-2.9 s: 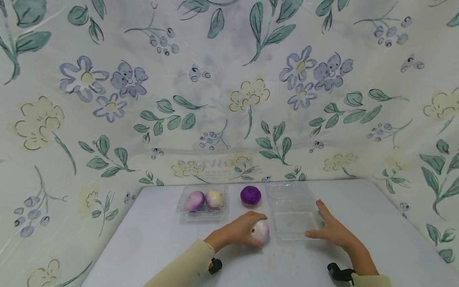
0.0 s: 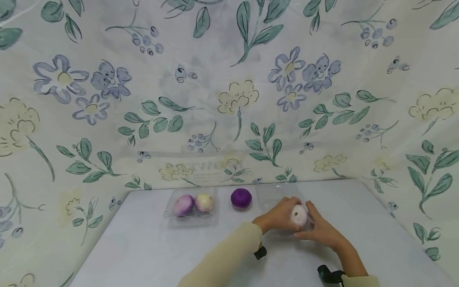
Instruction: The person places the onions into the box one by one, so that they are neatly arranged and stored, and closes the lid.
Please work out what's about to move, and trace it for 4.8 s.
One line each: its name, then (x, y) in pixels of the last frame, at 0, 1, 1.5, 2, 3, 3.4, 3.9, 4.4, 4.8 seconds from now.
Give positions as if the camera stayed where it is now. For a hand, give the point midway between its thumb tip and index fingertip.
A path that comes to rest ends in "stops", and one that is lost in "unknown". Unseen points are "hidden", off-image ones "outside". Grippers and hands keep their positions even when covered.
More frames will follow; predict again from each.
left hand: (288, 215) (291, 214) (292, 214) (292, 206) (267, 183) (251, 180) (243, 182) (240, 187) (242, 192)

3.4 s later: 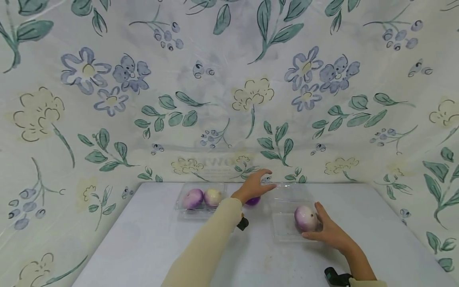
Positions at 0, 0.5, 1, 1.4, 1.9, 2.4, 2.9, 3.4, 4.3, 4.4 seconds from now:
dark purple onion: (251, 196) (251, 196) (251, 196) (255, 196) (255, 197) (255, 197) (253, 194) (260, 188) (284, 206) (286, 208)
left hand: (262, 178) (253, 180) (250, 185) (251, 190) (253, 196) (252, 197) (249, 194) (256, 187) (280, 208) (281, 210)

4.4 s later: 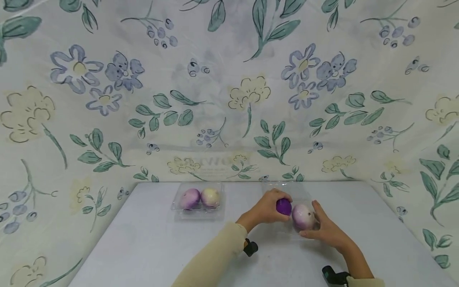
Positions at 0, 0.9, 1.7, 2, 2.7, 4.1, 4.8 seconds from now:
dark purple onion: (283, 207) (285, 214) (285, 215) (284, 217) (280, 216) (275, 216) (275, 216)
left hand: (279, 209) (280, 217) (279, 216) (279, 216) (276, 213) (258, 187) (253, 188)

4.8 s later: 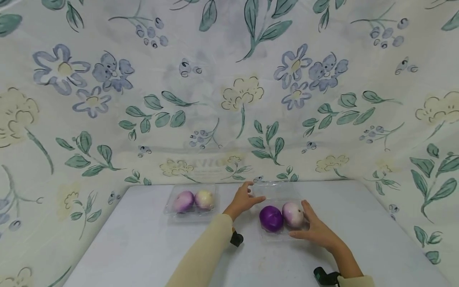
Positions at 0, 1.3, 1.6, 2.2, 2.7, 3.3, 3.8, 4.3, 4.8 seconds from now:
left hand: (247, 189) (249, 190) (249, 191) (251, 193) (251, 202) (247, 211) stops

